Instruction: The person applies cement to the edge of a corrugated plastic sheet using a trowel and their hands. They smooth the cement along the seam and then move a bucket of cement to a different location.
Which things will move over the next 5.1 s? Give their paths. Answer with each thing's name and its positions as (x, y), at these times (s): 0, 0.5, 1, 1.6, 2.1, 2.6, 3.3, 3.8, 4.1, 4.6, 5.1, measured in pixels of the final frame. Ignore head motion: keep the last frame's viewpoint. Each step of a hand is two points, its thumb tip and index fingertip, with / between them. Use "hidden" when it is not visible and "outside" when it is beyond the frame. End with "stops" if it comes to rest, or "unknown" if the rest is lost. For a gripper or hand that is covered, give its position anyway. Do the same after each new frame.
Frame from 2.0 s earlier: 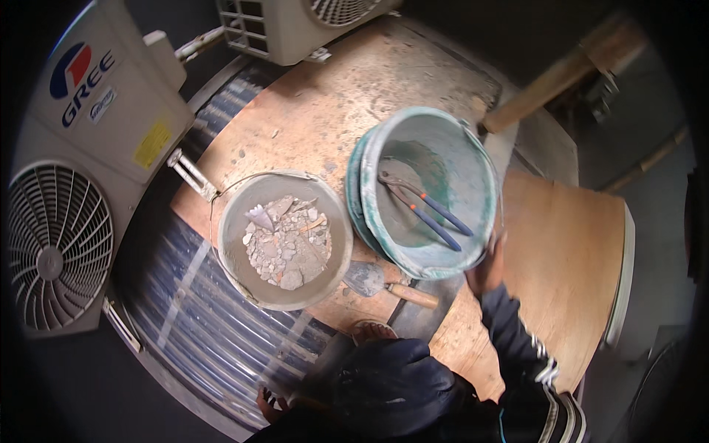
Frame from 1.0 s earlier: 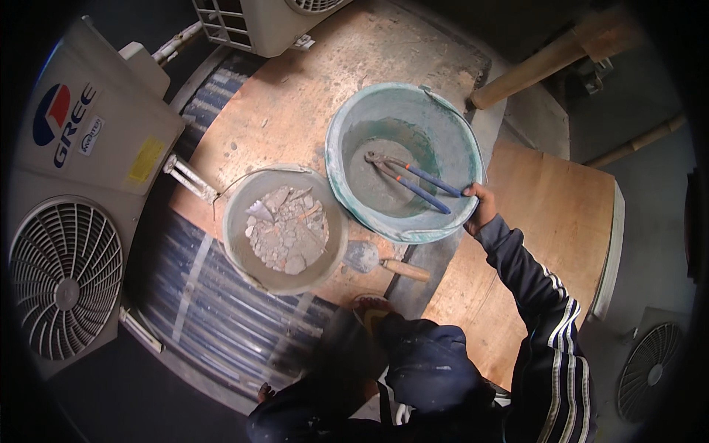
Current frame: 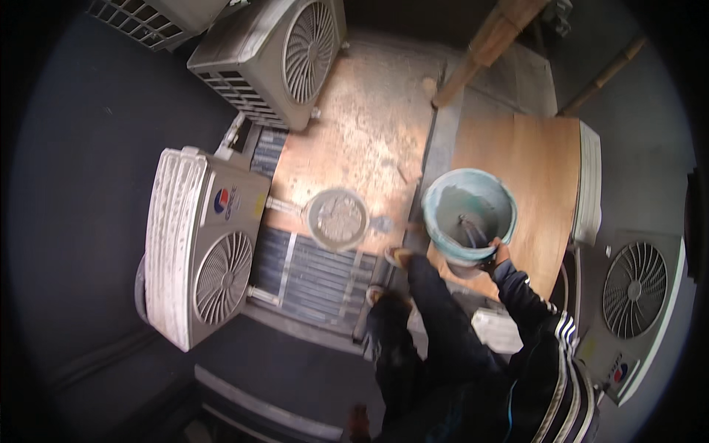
stacked teal buckets with pliers inside: (469, 216) (507, 314) (497, 334) (515, 291) (495, 313) (462, 341) (440, 322) (442, 311) (437, 307) (437, 299) (429, 299)
left hand: (362, 411)/(360, 403) (333, 396)/(332, 391) (290, 319)/(290, 318) (296, 278)/(297, 276) (300, 251)/(301, 245) outside outside (499, 139)/(511, 111) (479, 188)/(489, 178) (481, 197)/(491, 192) (482, 204)/(494, 198)
right hand: (491, 241)/(488, 244) (509, 337)/(509, 340) (488, 365)/(484, 363) (500, 324)/(498, 324) (479, 334)/(478, 339) (439, 349)/(439, 355) (434, 345)/(430, 339) (433, 325)/(433, 325) (425, 314)/(425, 314) (423, 302)/(422, 302) (417, 296)/(416, 295)

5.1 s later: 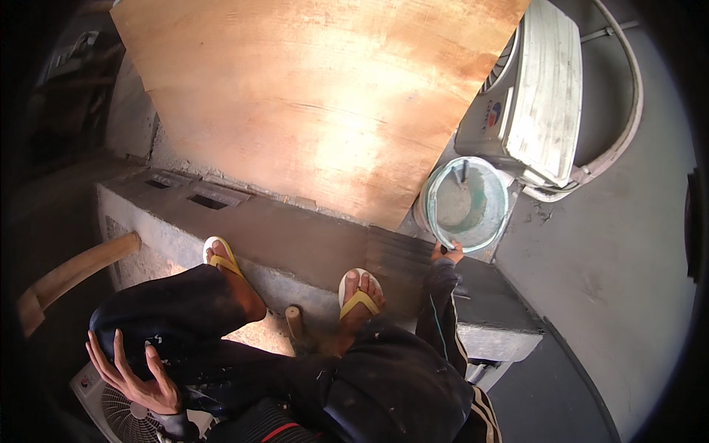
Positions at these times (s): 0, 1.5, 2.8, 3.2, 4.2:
stacked teal buckets with pliers inside: (464, 205) (453, 218) hidden hidden (436, 227)
grey bucket of rubble: hidden hidden (303, 402) (314, 393) (281, 417)
left hand: (140, 350)/(113, 330) (164, 349)/(140, 336) (329, 402)/(352, 394) (345, 397)/(347, 383) (301, 397)/(306, 389)
right hand: (453, 239)/(453, 237) (472, 245)/(474, 242) (239, 271)/(254, 239) (273, 257)/(268, 229) (279, 220)/(272, 206)

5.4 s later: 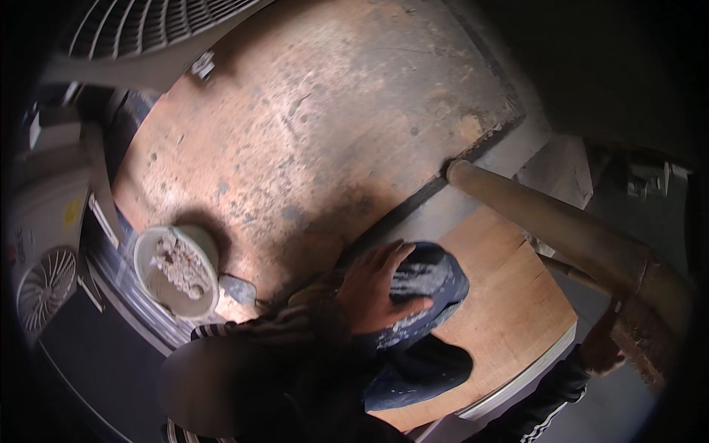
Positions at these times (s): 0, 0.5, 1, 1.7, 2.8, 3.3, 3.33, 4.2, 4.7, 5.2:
piece of red brick: (323, 254) (323, 254) (323, 254) (323, 254) (287, 255) (255, 356) (255, 356) (273, 356) (259, 365) (259, 365)
left hand: (424, 305)/(406, 247) (309, 248)/(296, 229) (313, 285)/(317, 271) (293, 347)/(290, 329) (293, 265)/(283, 266) (256, 361)/(259, 356) (257, 362)/(260, 356) (284, 364)/(281, 367) (205, 290)/(212, 277) (209, 305)/(210, 298)
right hand: (613, 307)/(630, 316) (639, 302)/(641, 310) (464, 201)/(446, 200) (287, 234)/(259, 232) (267, 298)/(251, 288) (292, 279)/(278, 270) (294, 272)/(278, 262) (276, 264)/(260, 252) (287, 260)/(273, 245) (295, 253)/(283, 239)

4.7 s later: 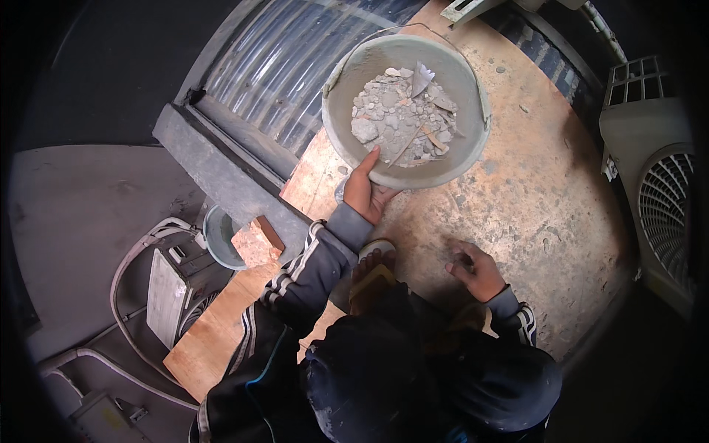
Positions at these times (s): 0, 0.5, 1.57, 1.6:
grey bucket of rubble: (405, 112) (392, 110) (226, 237) (224, 239)
left hand: (378, 153)/(388, 156) (354, 160)/(360, 158) (226, 308)/(231, 291) (227, 310)/(232, 292)

